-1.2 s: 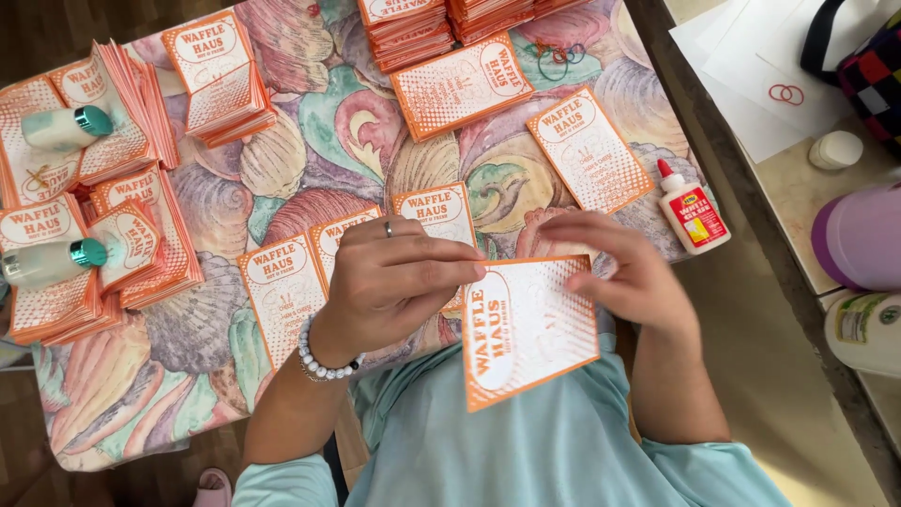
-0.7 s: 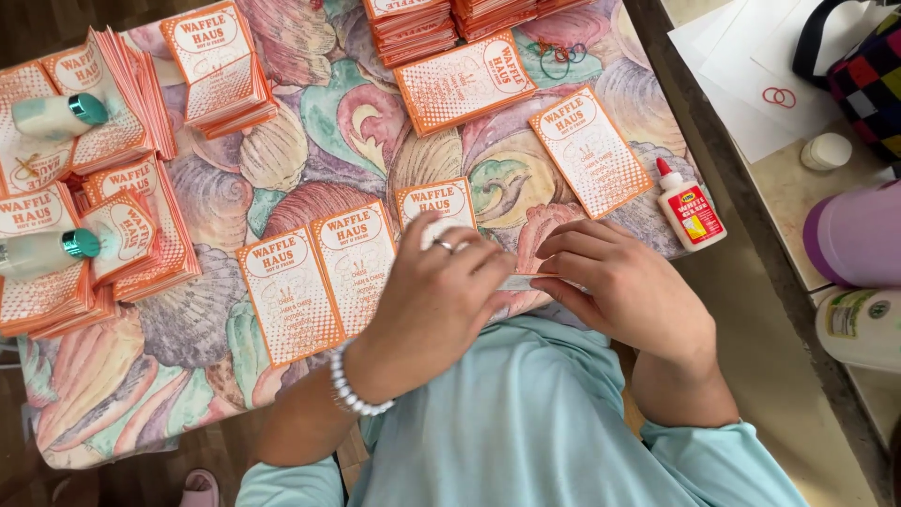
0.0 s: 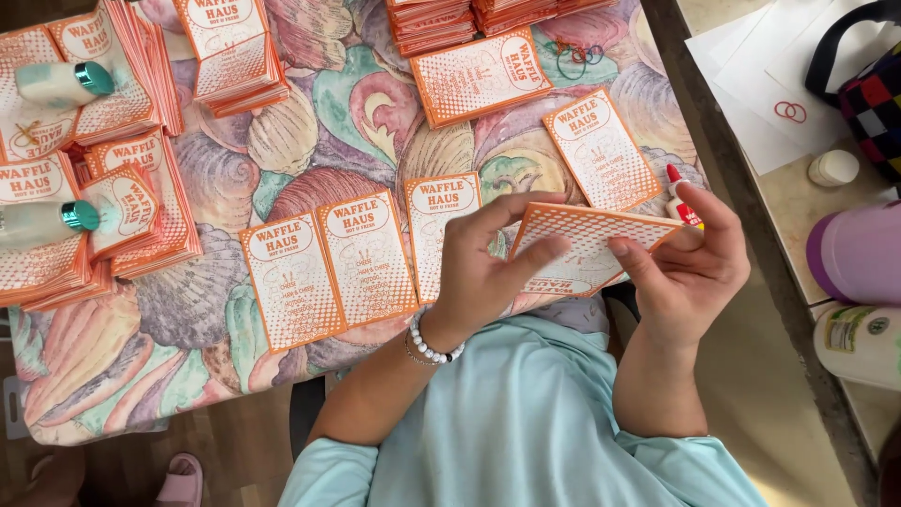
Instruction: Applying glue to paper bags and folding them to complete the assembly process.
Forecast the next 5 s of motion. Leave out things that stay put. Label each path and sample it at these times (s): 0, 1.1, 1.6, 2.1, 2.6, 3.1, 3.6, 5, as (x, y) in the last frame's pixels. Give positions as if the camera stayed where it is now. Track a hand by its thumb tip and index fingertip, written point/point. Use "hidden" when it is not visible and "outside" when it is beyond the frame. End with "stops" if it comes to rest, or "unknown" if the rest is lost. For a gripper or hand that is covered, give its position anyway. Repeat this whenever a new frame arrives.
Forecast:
orange and white Waffle Haus paper bag: (586, 251) (565, 235) (545, 250) (510, 259) (524, 258) (532, 257) (554, 228) (564, 240)
left hand: (565, 240)/(557, 202) (553, 234)/(554, 222) (539, 232)/(545, 228) (475, 222)/(474, 220) (479, 225)/(476, 225) (512, 245)/(485, 183) (481, 203)/(473, 203) (479, 210)/(485, 199)
right hand: (615, 241)/(685, 190) (579, 235)/(668, 167) (553, 233)/(557, 215) (683, 193)/(676, 211) (577, 224)/(643, 162) (572, 228)/(634, 160) (620, 213)/(661, 165) (645, 200)/(746, 137)

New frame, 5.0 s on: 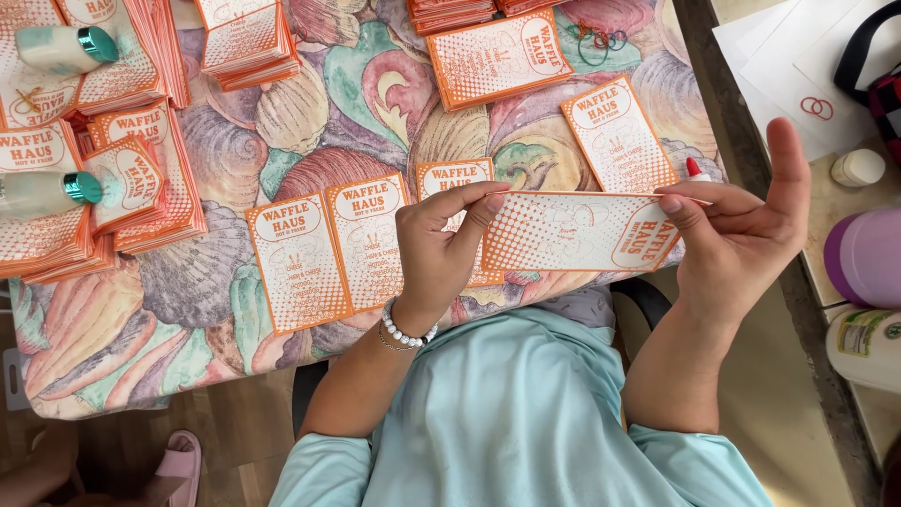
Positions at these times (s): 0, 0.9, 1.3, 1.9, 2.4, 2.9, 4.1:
orange and white Waffle Haus paper bag: (583, 231) (532, 223) (517, 210) (523, 215) (518, 212) (425, 223) (622, 137)
left hand: (497, 197)/(503, 186) (467, 196)/(470, 196) (428, 185)/(435, 183) (432, 183)/(440, 184) (472, 201)/(472, 192) (319, 210)/(324, 208) (456, 292)/(470, 274)
right hand: (668, 193)/(780, 130) (644, 175)/(646, 191) (609, 196)/(651, 115) (605, 166)/(644, 128) (565, 197)/(596, 139) (676, 191)/(666, 195) (670, 116)/(708, 50)

